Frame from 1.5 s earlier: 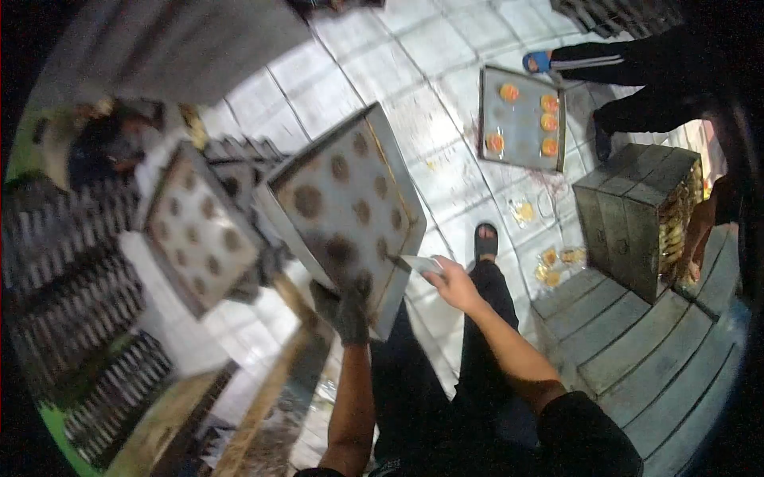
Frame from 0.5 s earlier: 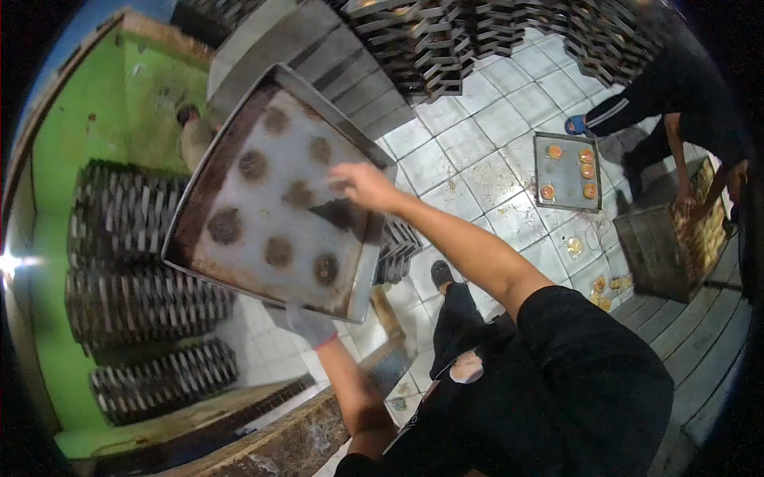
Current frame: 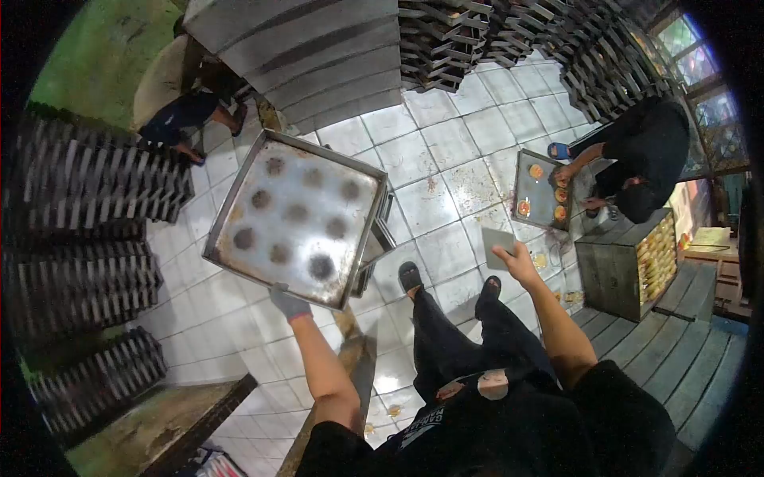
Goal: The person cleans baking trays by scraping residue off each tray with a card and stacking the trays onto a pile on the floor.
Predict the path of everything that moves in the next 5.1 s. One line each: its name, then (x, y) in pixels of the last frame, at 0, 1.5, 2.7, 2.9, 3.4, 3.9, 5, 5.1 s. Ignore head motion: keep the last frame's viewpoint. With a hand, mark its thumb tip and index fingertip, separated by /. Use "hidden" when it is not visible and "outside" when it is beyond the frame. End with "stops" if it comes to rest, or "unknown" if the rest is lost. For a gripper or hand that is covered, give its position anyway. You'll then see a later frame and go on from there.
metal baking tray with dark round marks: (297, 217) (312, 223) hidden hidden hidden hidden hidden hidden
metal baking tray with light golden round marks: (543, 191) (543, 191) (543, 191) (543, 202) (508, 217) (457, 245) (451, 239) (451, 238)
pale rectangular scraper card: (498, 248) (488, 265) (577, 260) (578, 260) (543, 254) (454, 269) (440, 247) (456, 225)
left hand: (283, 284)/(281, 270) (329, 291)/(320, 293) (549, 224)/(547, 227) (548, 217)/(545, 219) (503, 229)/(493, 228) (461, 274)/(442, 268) (457, 273)/(432, 271) (457, 273)/(432, 271)
right hand: (493, 249)/(494, 244) (489, 269)/(492, 264) (578, 258)/(577, 258) (579, 258)/(578, 258) (541, 253)/(538, 252) (464, 269)/(459, 263) (449, 244)/(446, 237) (458, 234)/(457, 227)

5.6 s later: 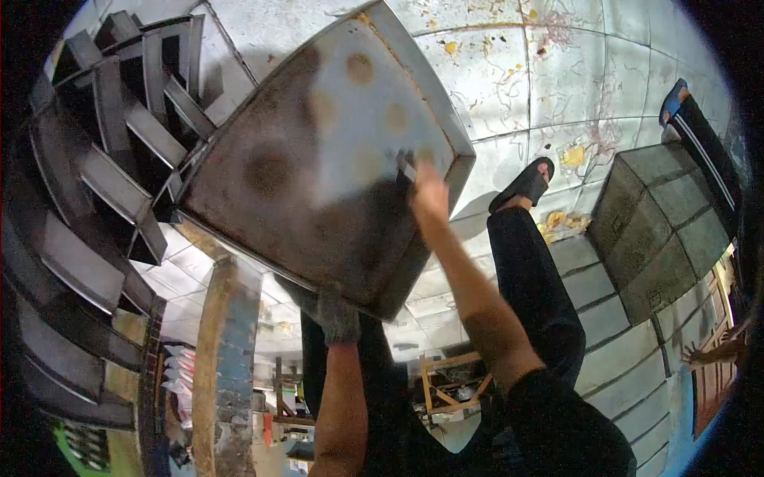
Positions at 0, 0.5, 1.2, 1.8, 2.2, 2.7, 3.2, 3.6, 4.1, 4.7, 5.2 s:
metal baking tray with light golden round marks: (332, 167) (341, 168) (344, 185) (342, 196) hidden hidden hidden hidden hidden hidden hidden
pale rectangular scraper card: (408, 166) (439, 123) (387, 267) (343, 249) outside hidden hidden hidden hidden hidden hidden
right hand: (411, 184)/(410, 169) (444, 141)/(445, 128) (392, 261)/(383, 240) (344, 260)/(345, 230) outside unknown

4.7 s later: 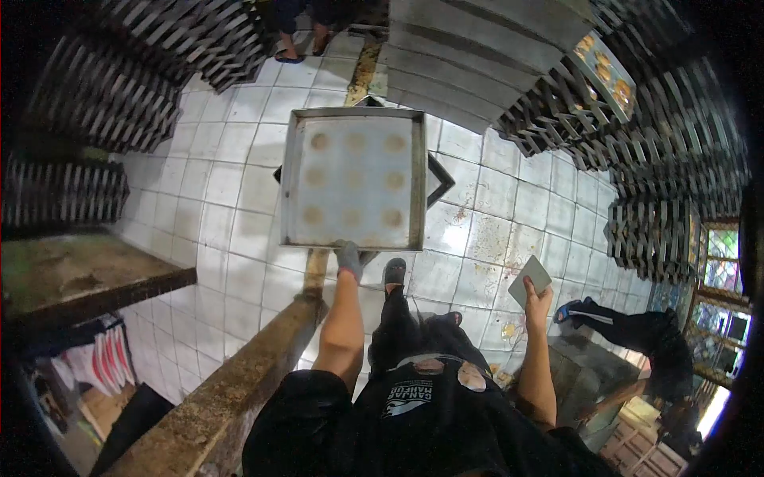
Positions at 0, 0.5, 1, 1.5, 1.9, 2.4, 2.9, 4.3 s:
metal baking tray with light golden round marks: (355, 179) (353, 179) (349, 183) (355, 183) (353, 184) (342, 194) (332, 196) (330, 193)
pale rectangular scraper card: (529, 281) (504, 271) (460, 261) (428, 258) (442, 265) (449, 258) (439, 250) (437, 232)
left hand: (350, 242)/(353, 240) (356, 239)/(362, 237) (341, 271)/(333, 271) (329, 241)/(323, 242) (326, 246)/(323, 243) (331, 244)/(312, 248) (285, 251)/(280, 253) (317, 248)/(301, 249)
right hand: (526, 279)/(530, 275) (500, 269)/(504, 267) (456, 230)/(450, 239) (418, 239)/(427, 239) (417, 239)/(426, 241) (419, 227)/(428, 231) (422, 229)/(435, 232) (421, 204)/(426, 205)

